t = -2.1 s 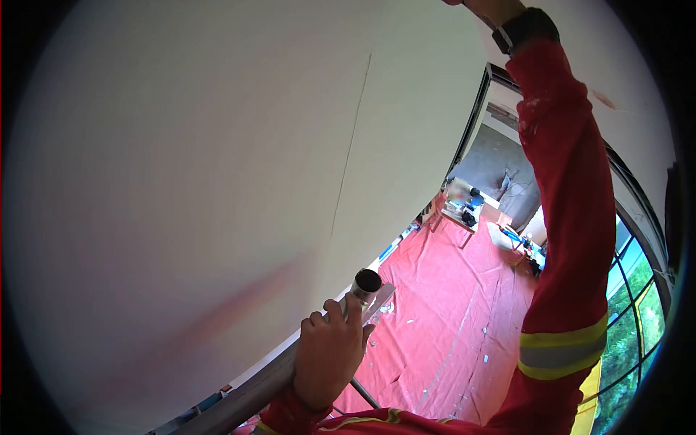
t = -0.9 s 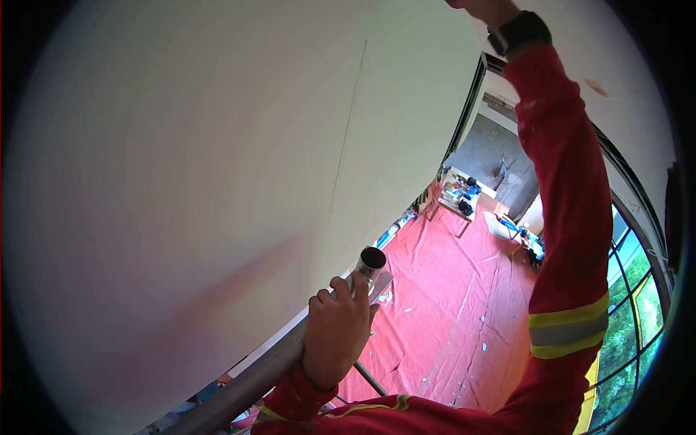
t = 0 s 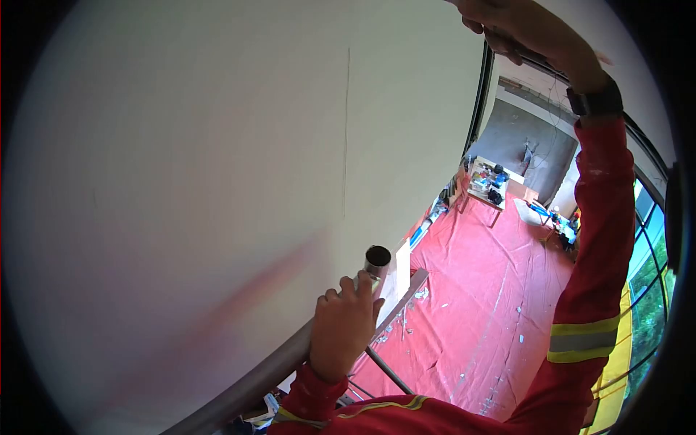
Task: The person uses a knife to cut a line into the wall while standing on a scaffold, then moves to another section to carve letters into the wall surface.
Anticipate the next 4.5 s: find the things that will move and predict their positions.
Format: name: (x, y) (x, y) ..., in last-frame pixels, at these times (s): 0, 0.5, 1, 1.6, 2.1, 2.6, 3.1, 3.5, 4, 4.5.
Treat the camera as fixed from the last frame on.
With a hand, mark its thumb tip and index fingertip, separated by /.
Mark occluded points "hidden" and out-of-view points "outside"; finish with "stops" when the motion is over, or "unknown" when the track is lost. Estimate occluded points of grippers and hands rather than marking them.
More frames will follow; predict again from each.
long-bladed knife: hidden (429, 7) hidden hidden hidden hidden outside outside outside outside
right hand: (460, 0)/outside (437, 11)/(432, 13) outside outside outside outside outside/(412, 0) outside/(394, 3) (388, 1)/(392, 9) outside

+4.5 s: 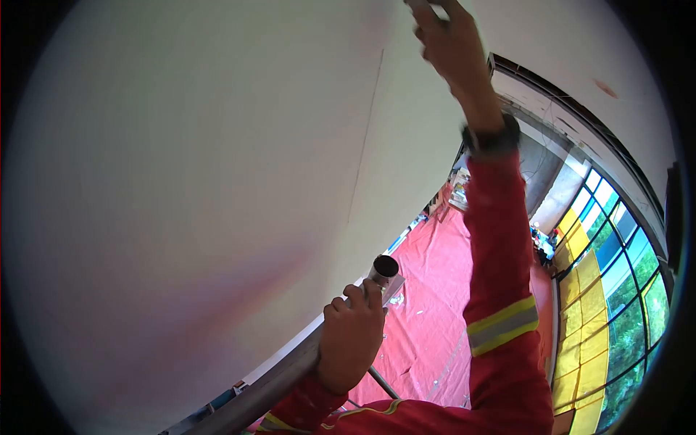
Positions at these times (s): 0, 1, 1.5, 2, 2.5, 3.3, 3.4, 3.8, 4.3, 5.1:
long-bladed knife: (411, 2) outside (431, 20) (435, 28) (410, 13) (425, 18) hidden hidden hidden hidden
right hand: outside/(417, 2) outside (436, 38)/(431, 33) (441, 43)/(434, 37) (416, 5)/(412, 13) (429, 30)/(426, 30) (408, 6)/(407, 10) (410, 7)/(411, 6) (410, 20)/(408, 24) (404, 19)/(405, 20)

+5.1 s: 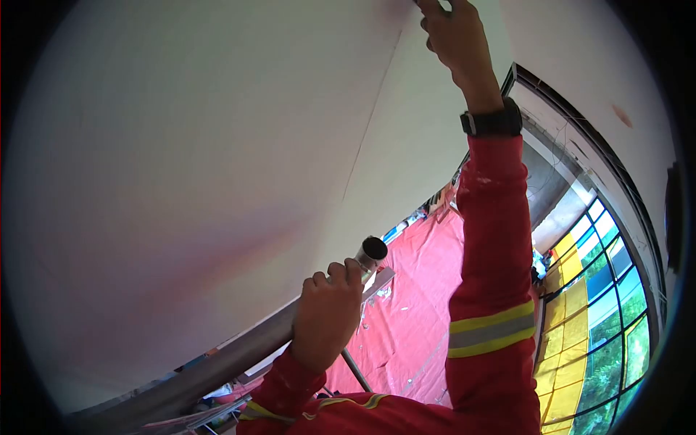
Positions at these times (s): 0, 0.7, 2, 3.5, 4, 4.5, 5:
long-bladed knife: hidden (433, 15) (430, 22) (425, 15) (439, 33) (451, 55) (458, 71)
left hand: (346, 287)/(344, 267) (344, 285)/(344, 266) (344, 285)/(344, 264) (350, 296)/(352, 273) (353, 303)/(354, 280) stops
right hand: (427, 2)/(429, 4) (432, 31)/(434, 28) (435, 46)/(433, 42) (433, 14)/(427, 23) (445, 49)/(444, 39) (455, 81)/(451, 71) (460, 102)/(452, 75)

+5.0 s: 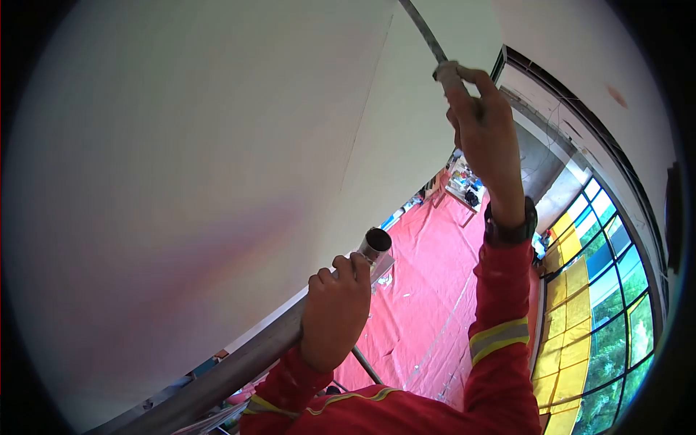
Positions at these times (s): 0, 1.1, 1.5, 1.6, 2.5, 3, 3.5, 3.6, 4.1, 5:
long-bladed knife: (436, 49) (406, 19) (402, 8) (418, 42) (418, 61) (402, 109) (473, 182) (521, 232) (432, 319) (332, 407)
left hand: (350, 283)/(348, 259) (350, 282)/(349, 261) (350, 287)/(349, 263) (350, 285)/(349, 262) (350, 281)/(347, 261) (351, 283)/(348, 265) (354, 278)/(348, 261) (355, 279)/(348, 263) (380, 310)/(386, 300) (329, 416)/(323, 401)
right hand: (440, 78)/(431, 53) (414, 41)/(413, 32) (405, 27)/(407, 18) (424, 71)/(424, 60) (418, 85)/(419, 78) (414, 148)/(414, 129) (495, 236)/(492, 220) (516, 283)/(512, 268) (437, 361)/(434, 347) (364, 428)/(352, 420)

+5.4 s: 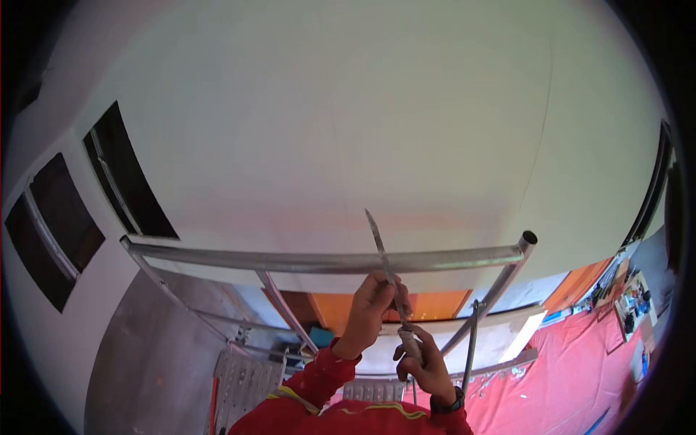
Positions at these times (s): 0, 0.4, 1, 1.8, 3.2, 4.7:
long-bladed knife: (393, 285) (360, 225) (286, 18) outside hidden hidden
left hand: (388, 285)/(395, 280) (356, 220)/(373, 207) (283, 30)/(288, 25) outside outside (315, 3)/(307, 7)
right hand: (401, 360)/(407, 328) (346, 333)/(363, 304) (404, 249)/(416, 227) (398, 261)/(404, 241) (399, 271)/(403, 245) (402, 324)/(384, 317)

